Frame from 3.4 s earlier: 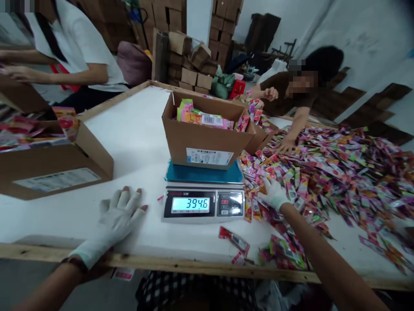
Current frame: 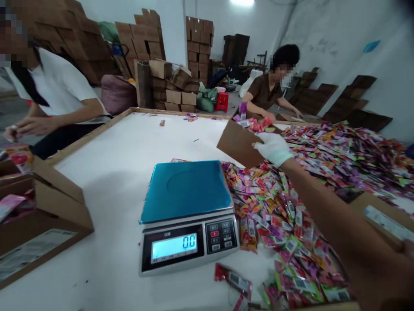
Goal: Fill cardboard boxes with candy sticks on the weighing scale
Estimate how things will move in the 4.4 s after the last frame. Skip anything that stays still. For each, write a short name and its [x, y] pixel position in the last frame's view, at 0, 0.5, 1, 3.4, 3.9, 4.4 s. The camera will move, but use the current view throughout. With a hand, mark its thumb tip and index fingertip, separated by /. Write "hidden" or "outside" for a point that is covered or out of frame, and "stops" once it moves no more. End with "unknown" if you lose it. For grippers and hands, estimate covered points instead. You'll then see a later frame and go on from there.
cardboard box of candy: [243, 143] [193, 167] [199, 169] [199, 169] outside outside
cardboard box of candy: hidden [252, 148] [252, 148] hidden hidden [213, 166]
right hand: [253, 145]/[253, 140] [208, 167]/[207, 160] [261, 145]/[268, 125] unknown

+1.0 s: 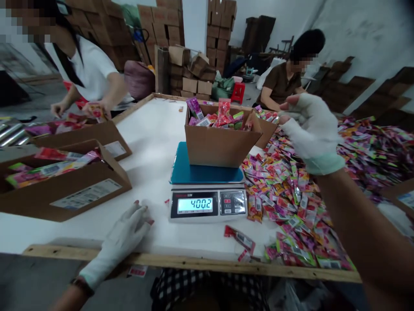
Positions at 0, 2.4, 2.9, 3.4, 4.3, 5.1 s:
cardboard box of candy: [222, 138] [222, 138] [88, 141] [84, 153] [87, 156] [87, 156]
cardboard box of candy: [266, 128] hidden hidden [231, 140] [226, 138] [226, 138]

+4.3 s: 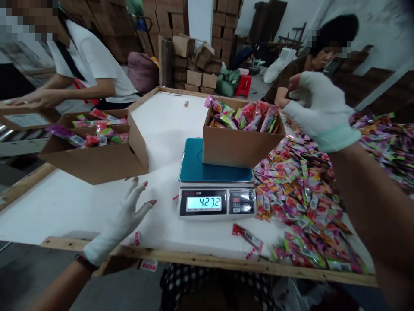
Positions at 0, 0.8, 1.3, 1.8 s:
handful of candy sticks: hidden [257, 116] [327, 129] hidden
left hand: [153, 198]/[148, 185] [160, 206]/[159, 198] [162, 205]/[161, 197] [165, 152]/[156, 137]
right hand: [281, 103]/[287, 80] [253, 111]/[250, 114] [333, 92]/[335, 88] [255, 101]/[254, 91]

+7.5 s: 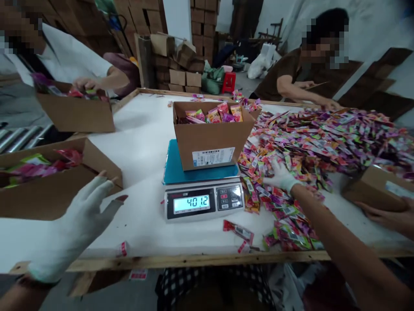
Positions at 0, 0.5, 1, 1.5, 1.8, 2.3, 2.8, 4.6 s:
handful of candy sticks: hidden [280, 161] [228, 86] [224, 112] [224, 112] [224, 112] [224, 112] hidden
red wrapped candy stick: [238, 231] [238, 231] [238, 231] [238, 231] [238, 231] [238, 231] [256, 179] hidden
left hand: [121, 196]/[117, 184] [125, 207]/[124, 199] [132, 216]/[136, 211] [131, 207]/[131, 200] [150, 147]/[143, 133] [225, 184]/[229, 177] [226, 179]/[235, 178] [150, 234]/[152, 236]
right hand: [262, 177]/[269, 159] [279, 164]/[274, 158] [242, 88]/[232, 66] [270, 165]/[268, 158] [258, 144]/[257, 118] [241, 108]/[237, 109] [257, 162]/[256, 167] [254, 202]/[254, 193]

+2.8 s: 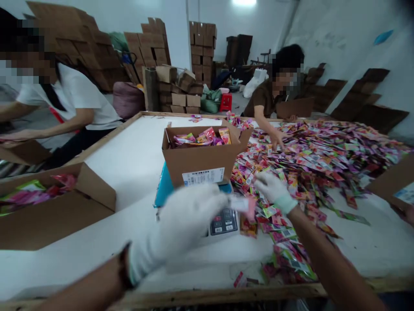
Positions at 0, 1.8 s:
left hand: [213, 204]/[223, 202] [139, 265]/[141, 267]
right hand: [250, 181]/[250, 186] [252, 224]/[252, 213]

